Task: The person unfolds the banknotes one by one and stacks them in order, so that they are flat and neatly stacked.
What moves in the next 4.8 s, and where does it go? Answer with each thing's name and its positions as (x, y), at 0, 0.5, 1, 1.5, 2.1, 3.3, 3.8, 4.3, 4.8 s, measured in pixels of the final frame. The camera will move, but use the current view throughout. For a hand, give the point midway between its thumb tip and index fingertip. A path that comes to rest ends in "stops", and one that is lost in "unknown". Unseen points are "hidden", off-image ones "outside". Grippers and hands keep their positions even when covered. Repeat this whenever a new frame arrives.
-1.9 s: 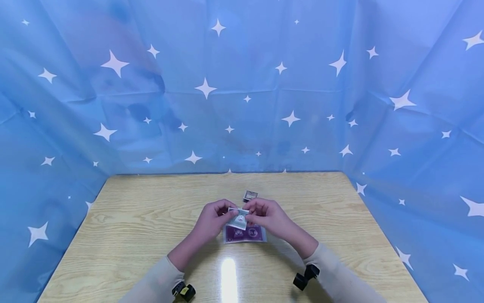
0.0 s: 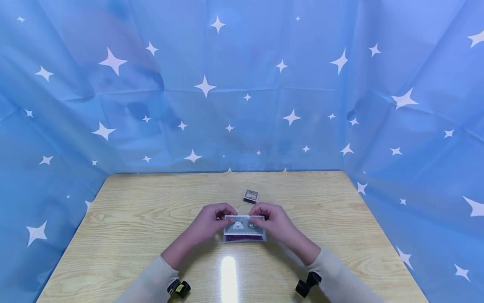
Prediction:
left hand: (242, 219) (241, 224) (239, 227) (238, 227) (241, 215) (256, 196) (255, 197) (253, 193) (249, 197)
right hand: (255, 219) (254, 225) (254, 227) (254, 227) (261, 211) (259, 196) stops

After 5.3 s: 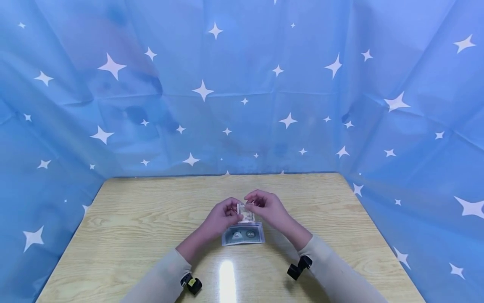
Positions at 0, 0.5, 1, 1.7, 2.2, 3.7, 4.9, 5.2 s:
left hand: (249, 213) (249, 219) (245, 210) (245, 207) (244, 207) (244, 206) (240, 208) (238, 212)

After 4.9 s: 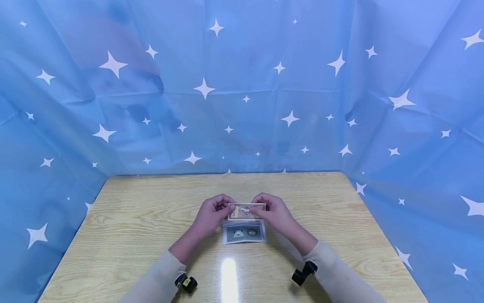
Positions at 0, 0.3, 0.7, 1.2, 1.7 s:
tan-orange banknote: (245, 211) (245, 215) (244, 224) (244, 230) (244, 233)
left hand: (241, 207) (240, 211) (240, 219) (239, 227) (239, 229)
right hand: (256, 209) (258, 209) (260, 218) (259, 226) (259, 228)

